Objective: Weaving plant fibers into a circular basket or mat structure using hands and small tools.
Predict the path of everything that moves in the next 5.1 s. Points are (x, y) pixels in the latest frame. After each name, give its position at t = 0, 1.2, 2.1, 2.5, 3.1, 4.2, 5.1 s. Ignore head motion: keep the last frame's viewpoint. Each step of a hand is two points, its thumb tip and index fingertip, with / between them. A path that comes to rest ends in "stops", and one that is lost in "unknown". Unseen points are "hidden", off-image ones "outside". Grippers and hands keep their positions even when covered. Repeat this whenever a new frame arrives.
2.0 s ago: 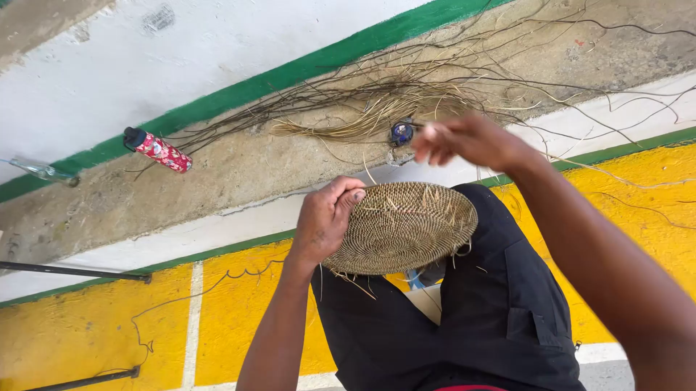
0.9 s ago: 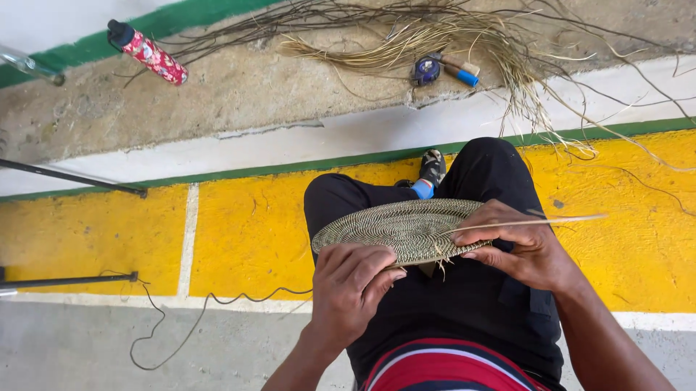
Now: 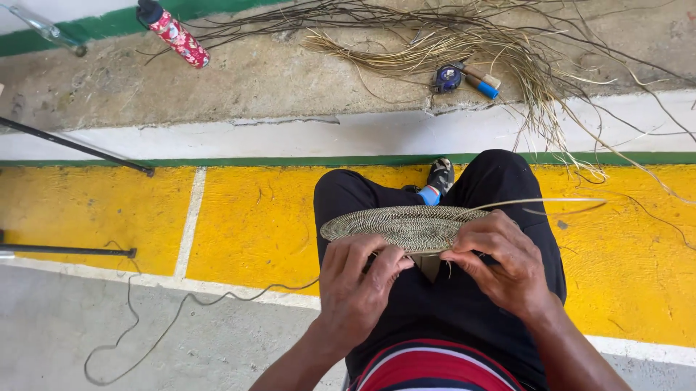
round woven fiber mat: (407, 229) (370, 233) (357, 233) (390, 229) (396, 234) (398, 216) (395, 200)
pale weaving fiber strand: (533, 201) (432, 200) (497, 214) (528, 221) (511, 216) (453, 143) (464, 125)
long dark wavy vine strand: (179, 306) (105, 269) (59, 120) (155, 182) (167, 257) (143, 168) (152, 134)
left hand: (409, 265)/(401, 251) (339, 231)/(337, 219) (370, 205)/(367, 189) (355, 254)/(341, 229) (392, 273)/(384, 255) (418, 189)/(411, 180) (425, 147)/(427, 149)
right hand: (443, 265)/(461, 249) (437, 228)/(407, 221) (425, 244)/(388, 224) (455, 247)/(469, 228) (449, 266)/(440, 250) (457, 198)/(462, 188) (541, 45)/(543, 66)

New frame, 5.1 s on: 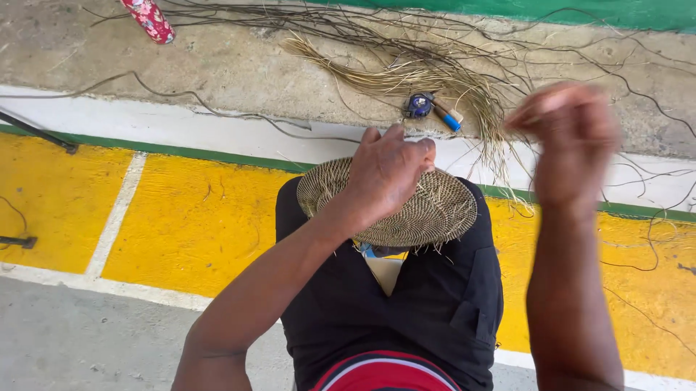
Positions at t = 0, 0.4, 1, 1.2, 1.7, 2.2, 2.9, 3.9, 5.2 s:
round woven fiber mat: (389, 209) (390, 199) (388, 201) (388, 199) (392, 210) (398, 220) (389, 216) (388, 215) (384, 208)
pale weaving fiber strand: (470, 150) (473, 151) (465, 137) (468, 133) (509, 193) (493, 198) (496, 187) hidden (466, 148)
long dark wavy vine strand: (152, 91) (161, 80) (169, 75) (162, 80) (156, 108) (169, 143) (119, 149) (132, 113) (163, 101)
left hand: (426, 164)/(427, 166) (413, 157)/(447, 145) (418, 163)/(443, 145) (426, 162)/(432, 148) (417, 185)/(414, 177) (420, 203)/(421, 189) (418, 191)/(424, 182) (418, 172)/(424, 173) (423, 172)/(439, 164)
right hand: (550, 95)/(545, 113) (529, 181)/(567, 168) (456, 174)/(468, 171) (444, 175)/(452, 172) (439, 201)/(452, 189) (451, 216)/(452, 215) (442, 143)/(444, 147) unknown

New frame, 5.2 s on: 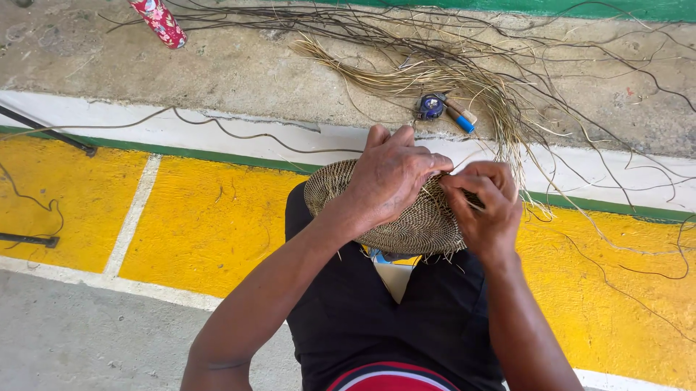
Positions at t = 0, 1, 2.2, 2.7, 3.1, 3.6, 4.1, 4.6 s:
pale weaving fiber strand: (478, 152) (476, 197) (469, 143) (491, 198) (472, 243) (463, 181) (451, 116) (466, 141)
long dark wavy vine strand: (172, 109) (166, 117) (186, 113) (179, 115) (167, 127) (179, 123) (169, 131) (178, 115)
left hand: (433, 177)/(450, 169) (442, 175)/(457, 175) (439, 167)/(446, 167) (433, 169)/(447, 168) (434, 186)/(453, 179) (439, 178)/(451, 177) (436, 180)/(448, 180) (416, 155)/(428, 156)
right hand: (447, 190)/(454, 181) (480, 128)/(472, 134) (461, 180)/(471, 174) (452, 180)/(458, 170) (450, 174)/(438, 170) (468, 143)/(458, 134) (456, 29)/(452, 40) (659, 102)/(636, 97)

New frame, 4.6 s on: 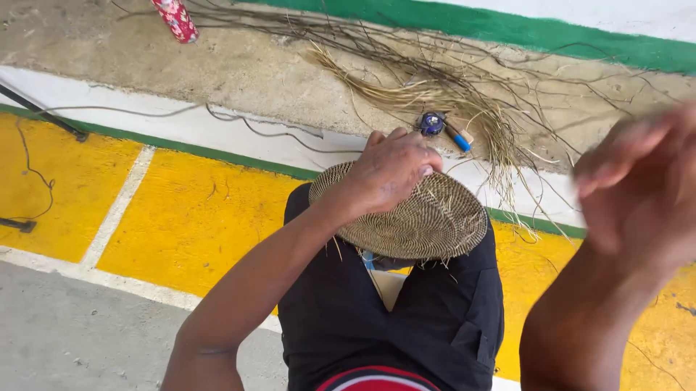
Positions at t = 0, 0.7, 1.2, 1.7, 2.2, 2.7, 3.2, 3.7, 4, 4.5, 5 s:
round woven fiber mat: (398, 212) (394, 217) (395, 214) (400, 252) (400, 251) (403, 246) (401, 223) (398, 224) (402, 228) (404, 225) (401, 214)
pale weaving fiber strand: (478, 161) (488, 140) (491, 161) (465, 319) (466, 329) (487, 269) (489, 200) (481, 225) (476, 233) (473, 146) (482, 160)
long dark wavy vine strand: (206, 105) (203, 104) (191, 108) (187, 186) (187, 215) (176, 175) (172, 136) (178, 108) (189, 116) (205, 109) (194, 95)
left hand: (426, 171)/(436, 173) (428, 177)/(446, 171) (428, 181)/(446, 170) (409, 269)/(388, 255) (402, 278)/(419, 261) (419, 253)/(429, 243) (438, 199)/(444, 192) (436, 205)/(459, 202) (434, 203)/(461, 203) (433, 200)/(460, 201) (435, 185)/(449, 183)
right hand: (653, 142)/(634, 136) (454, 188)/(463, 186) (444, 191)/(454, 188) (444, 275)/(452, 266) (449, 258)/(438, 253) (453, 220)/(450, 222) (468, 188)/(470, 180) (473, 210)/(475, 204) (460, 179)/(458, 175) (527, 23)/(526, 32) (514, 207)/(535, 193)

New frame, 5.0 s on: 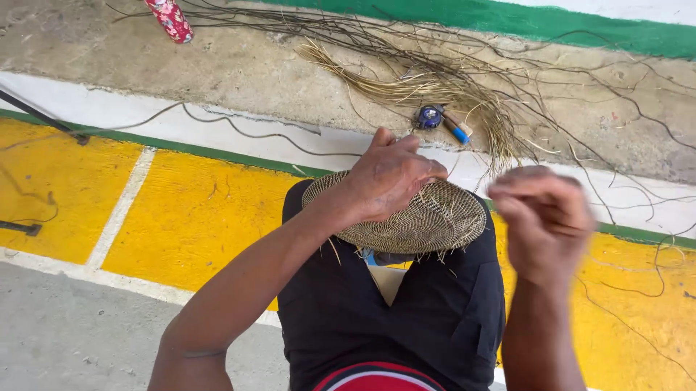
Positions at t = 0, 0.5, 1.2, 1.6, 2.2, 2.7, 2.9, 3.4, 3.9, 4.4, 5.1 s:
pale weaving fiber strand: (473, 157) (467, 159) (482, 223) (475, 239) (453, 133) (471, 157) (460, 155) (463, 157) (477, 166) (443, 241) (436, 154)
long dark wavy vine strand: (182, 104) (179, 113) (176, 113) (168, 129) (174, 129) (174, 113) (172, 124) (179, 116) (170, 124) (176, 126) (185, 124)
left hand: (429, 184)/(443, 181) (429, 186)/(443, 183) (429, 196)/(449, 186) (428, 201)/(452, 190) (434, 189)/(449, 188) (425, 179)/(428, 181) (422, 182)/(437, 179) (420, 182)/(440, 180) (420, 182)/(439, 179) (419, 194)/(445, 188) (420, 191)/(442, 185)
right hand: (508, 204)/(528, 190) (456, 195)/(466, 191) (454, 182)/(445, 176) (443, 188)/(436, 185) (457, 118)/(459, 137) (566, 96)/(546, 102) (487, 190)/(500, 181) (461, 190)/(475, 185) (437, 192)/(445, 186) (440, 183)/(427, 176) (439, 126)/(443, 144)

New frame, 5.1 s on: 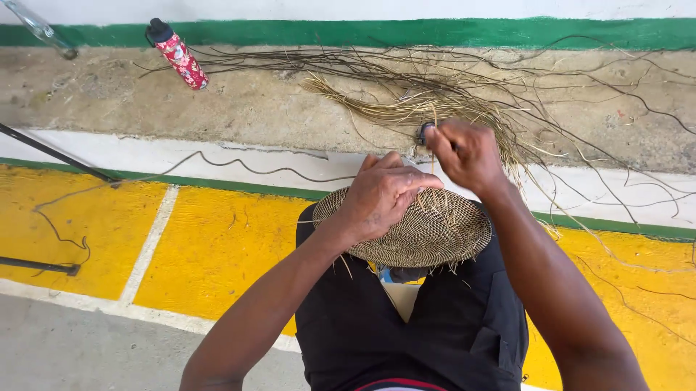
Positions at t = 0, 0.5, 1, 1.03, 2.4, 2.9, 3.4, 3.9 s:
pale weaving fiber strand: (433, 157) (457, 123) (460, 153) (459, 153) (437, 215) (462, 133) (439, 164) (431, 171)
left hand: (419, 194)/(439, 187) (419, 185)/(429, 172) (409, 183)/(429, 173) (408, 182)/(429, 173) (414, 188)/(433, 179) (415, 193)/(431, 182) (413, 193)/(413, 186) (413, 189)/(423, 184)
right hand: (432, 131)/(439, 148) (491, 53)/(477, 66) (448, 188)/(456, 179) (446, 188)/(455, 179) (443, 187)/(436, 178) (490, 88)/(484, 91) (465, 144)/(452, 162) (466, 141)/(438, 128)

